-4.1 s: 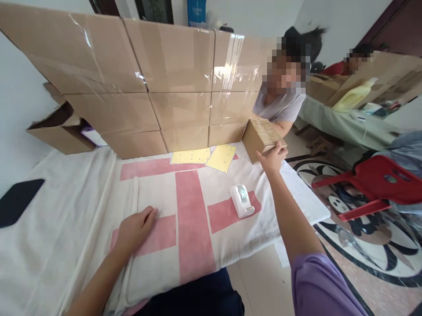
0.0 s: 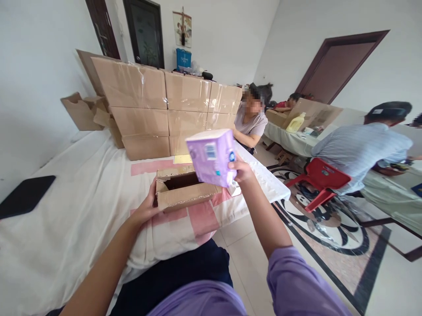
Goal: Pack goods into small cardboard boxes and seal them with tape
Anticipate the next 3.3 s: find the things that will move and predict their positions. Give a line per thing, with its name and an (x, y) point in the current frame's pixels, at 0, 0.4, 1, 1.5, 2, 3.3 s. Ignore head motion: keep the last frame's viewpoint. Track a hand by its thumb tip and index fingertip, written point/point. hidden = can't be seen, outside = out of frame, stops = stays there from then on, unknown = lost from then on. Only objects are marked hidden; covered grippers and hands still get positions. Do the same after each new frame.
purple tissue pack: (212, 158) (183, 171) (183, 174) (184, 175) (183, 175) hidden
right hand: (226, 163)/(211, 148) (190, 178)/(169, 157) (194, 184)/(170, 171) (193, 183)/(177, 171) (194, 179)/(188, 168) unknown

